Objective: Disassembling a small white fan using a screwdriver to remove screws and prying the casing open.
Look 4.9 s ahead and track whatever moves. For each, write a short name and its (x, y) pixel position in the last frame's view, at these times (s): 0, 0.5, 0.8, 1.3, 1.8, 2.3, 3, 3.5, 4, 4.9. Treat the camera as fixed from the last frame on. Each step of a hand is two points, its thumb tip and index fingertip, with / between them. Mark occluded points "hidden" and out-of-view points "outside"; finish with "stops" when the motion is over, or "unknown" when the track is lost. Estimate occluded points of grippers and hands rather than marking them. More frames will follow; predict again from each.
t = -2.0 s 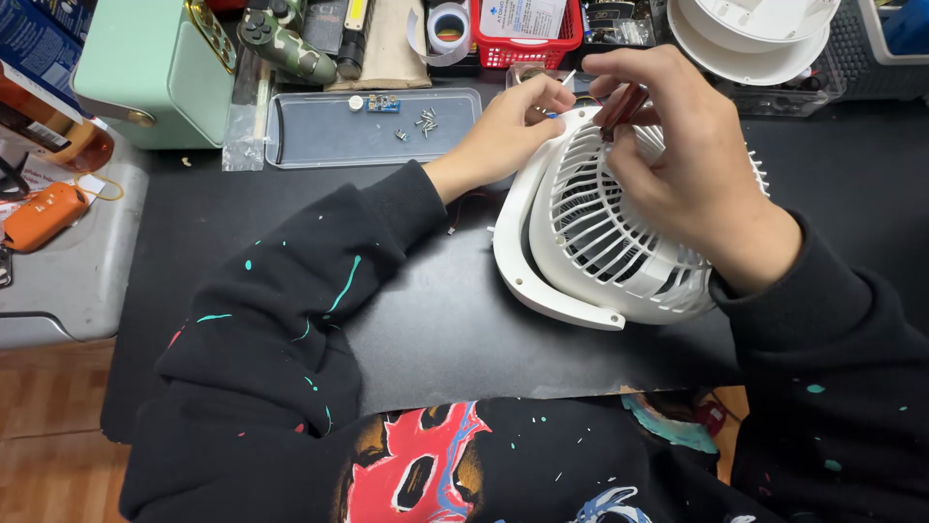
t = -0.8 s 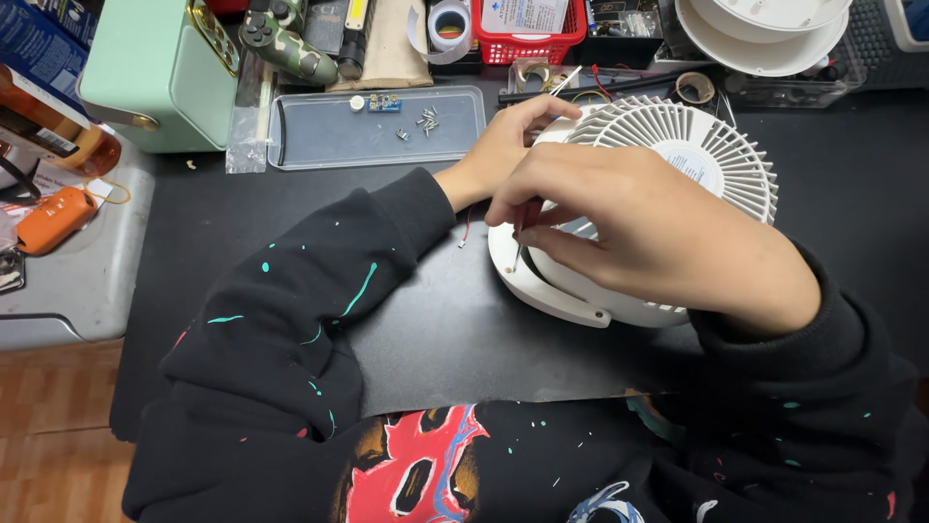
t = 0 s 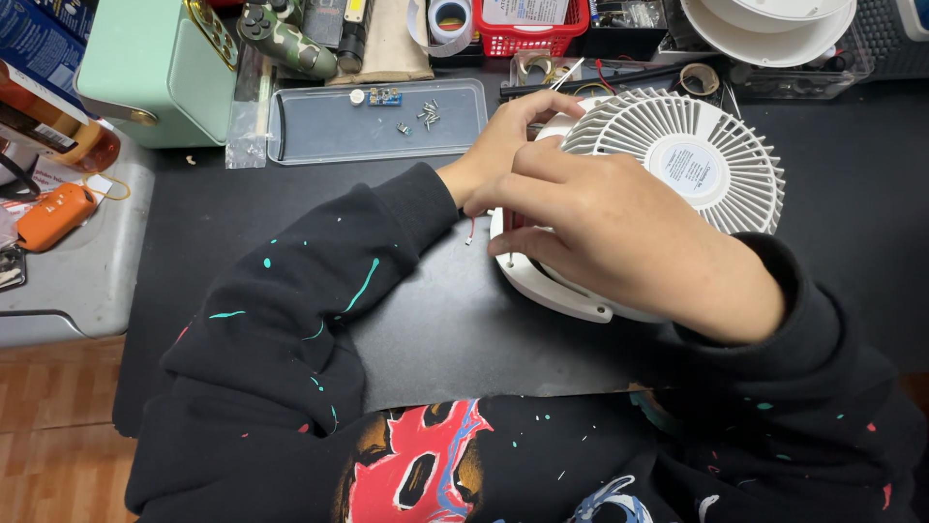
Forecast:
red-handled screwdriver: (511, 222) (515, 226) (517, 231) (526, 223) (530, 225) (518, 230) (552, 204) (559, 222) (586, 204) (593, 215)
white fan body with stand: (639, 203) (639, 201) (638, 203) (640, 199) (642, 201) (644, 202) (698, 192) (698, 192) (696, 197) (672, 213)
left hand: (554, 140)/(581, 120) (554, 142)/(579, 111) (555, 139)/(577, 112) (557, 139)/(577, 114) (553, 142)/(579, 117) (556, 144)/(577, 120) (491, 135)/(488, 145) (523, 272)/(533, 271) (529, 270)/(552, 271) (525, 262)/(529, 261)
right hand: (502, 239)/(484, 207) (496, 237)/(482, 209) (505, 230)/(479, 213) (509, 234)/(485, 211) (505, 245)/(497, 225) (509, 241)/(490, 215) (540, 218)/(519, 171) (536, 245)/(544, 214) (550, 229)/(568, 192) (564, 239)/(579, 197)

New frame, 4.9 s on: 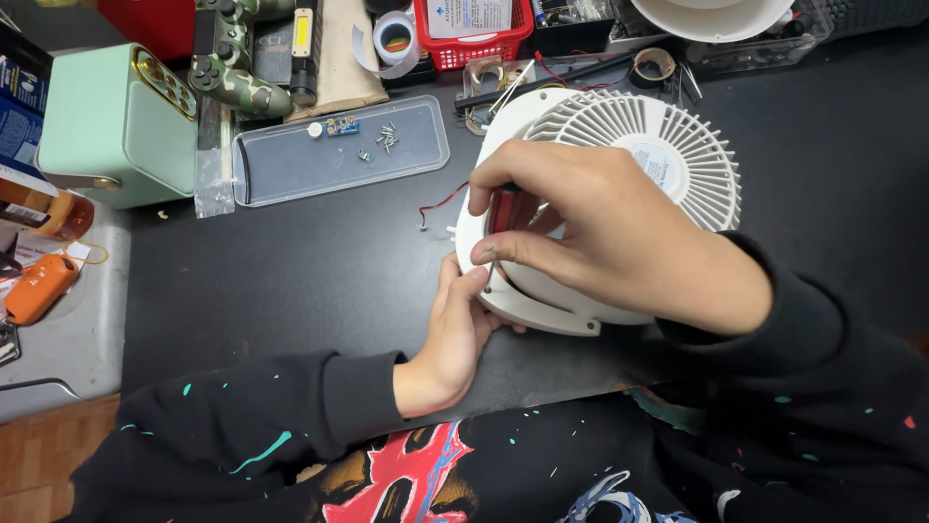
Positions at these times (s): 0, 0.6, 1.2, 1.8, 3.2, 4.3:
red-handled screwdriver: (499, 227) (514, 187) (510, 160) (513, 174) (509, 147) (492, 176)
white fan body with stand: (602, 208) (611, 195) (603, 183) (605, 181) (603, 183) (597, 187)
left hand: (479, 269)/(487, 268) (477, 207)/(493, 185) (466, 162)/(493, 153) (467, 165)/(496, 156) (462, 161)/(489, 164) (461, 164)/(486, 179)
right hand: (476, 253)/(480, 211) (487, 203)/(501, 185) (495, 180)/(495, 149) (543, 159)/(533, 149) (478, 175)/(493, 153) (520, 169)/(542, 178)

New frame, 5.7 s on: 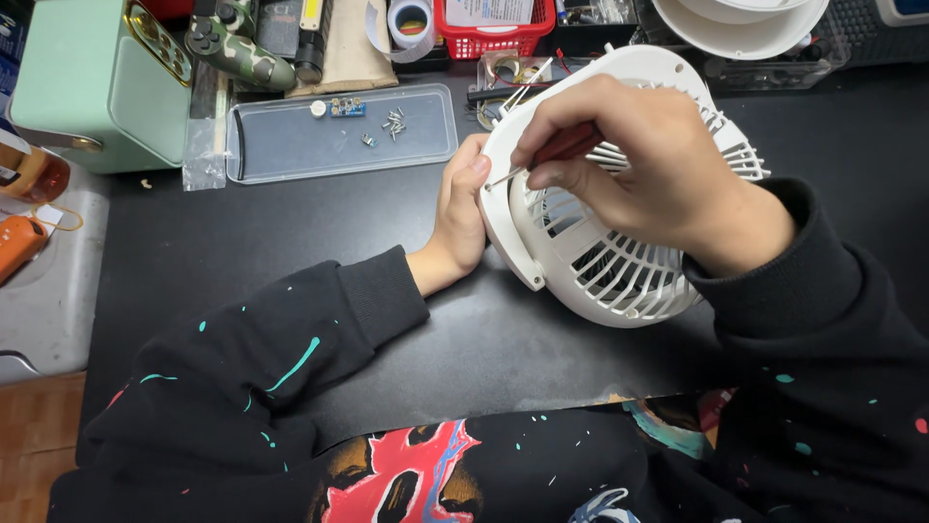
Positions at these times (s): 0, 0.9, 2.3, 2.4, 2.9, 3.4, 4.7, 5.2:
red-handled screwdriver: (549, 153) (558, 154) (761, 109) (747, 97) (765, 81) (744, 236) (748, 239) (789, 193)
white fan body with stand: (621, 189) (621, 185) (633, 223) (627, 225) (604, 239) (596, 226) (601, 229) (602, 240)
left hand: (483, 158)/(506, 160) (484, 157)/(507, 158) (501, 271)/(459, 267) (509, 297)/(465, 293) (517, 332)/(465, 227) (511, 323)/(526, 117) (512, 323)/(533, 115) (525, 370)/(640, 229)
right hand: (524, 169)/(531, 144) (520, 182)/(537, 143) (747, 104)/(751, 108) (736, 89)/(730, 96) (745, 66)/(746, 68) (690, 308)/(736, 235) (702, 317)/(715, 226) (773, 221)/(754, 190)

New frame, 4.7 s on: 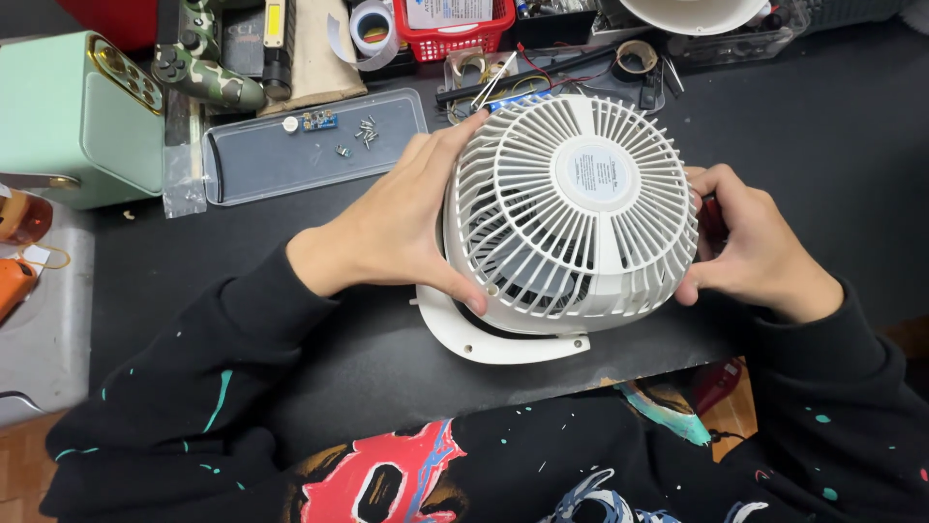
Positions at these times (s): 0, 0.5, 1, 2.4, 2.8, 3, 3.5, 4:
red-handled screwdriver: (710, 215) (748, 167) (760, 186) (740, 180) stops
white fan body with stand: (568, 218) (558, 228) (555, 223) (527, 209) (531, 206) (529, 206) (512, 233) (507, 228)
white fan front cover with gray grille: hidden hidden hidden (600, 304) (601, 308) (598, 311) (578, 325) (584, 315)
left hand: (483, 317)/(485, 112) (499, 363)/(588, 215) (608, 351)/(630, 314) (525, 329)/(591, 272) (580, 379)/(585, 272) (562, 300)/(557, 248) (547, 359)/(603, 177) (540, 329)/(587, 176)
right hand: (676, 296)/(684, 205) (740, 196)/(719, 166) (691, 207)/(655, 184) (614, 323)/(654, 248) (614, 316)/(653, 257) (609, 312)/(644, 265) (602, 307)/(635, 287) (592, 322)/(640, 288)

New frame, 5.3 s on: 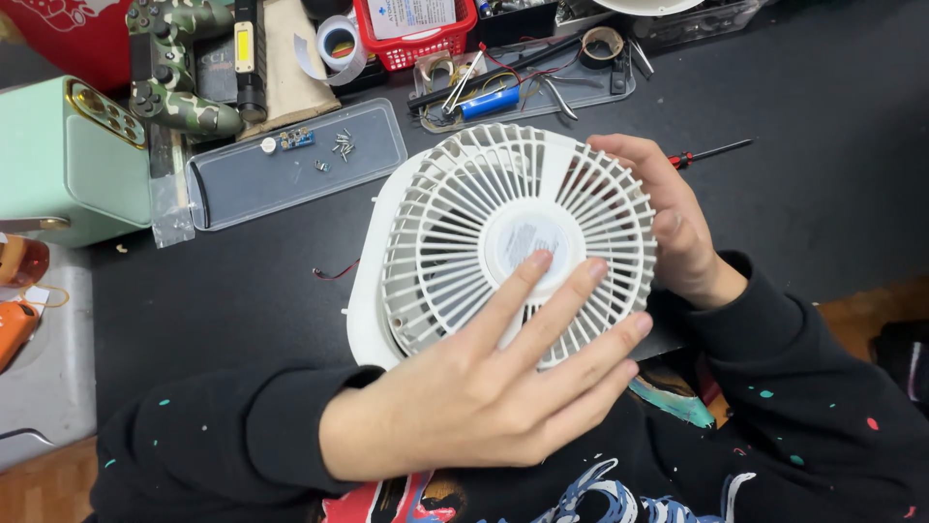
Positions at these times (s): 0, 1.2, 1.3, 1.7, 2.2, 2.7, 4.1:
white fan body with stand: (508, 254) (506, 203) (503, 205) (503, 222) (524, 242) (516, 230) (455, 189)
white fan front cover with gray grille: hidden (550, 321) (545, 320) (547, 338) (543, 368) (529, 355) (518, 321)
left hand: (610, 380)/(627, 361) (510, 308)/(541, 164) (507, 304)/(541, 169) (508, 308)/(548, 203) (447, 417)/(590, 285) (471, 380)/(574, 235) (416, 332)/(475, 139)
right hand: (661, 222)/(593, 149) (640, 301)/(709, 139) (605, 360)/(676, 234) (557, 338)/(533, 340) (559, 353)/(542, 360) (563, 384)/(533, 395) (599, 316)/(584, 293)

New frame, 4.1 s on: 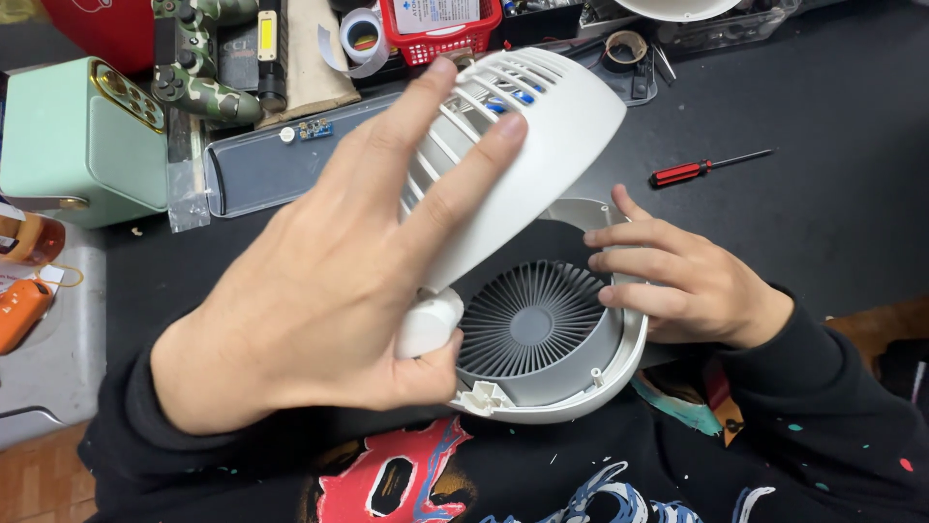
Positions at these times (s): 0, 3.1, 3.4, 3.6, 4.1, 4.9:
white fan body with stand: (486, 182) (522, 216) (524, 212) (525, 212) (518, 207) (522, 204)
left hand: (437, 323)/(512, 131) (430, 138)/(500, 95) (431, 137)/(491, 98) (432, 130)/(488, 104) (561, 369)/(596, 278) (553, 340)/(597, 290)

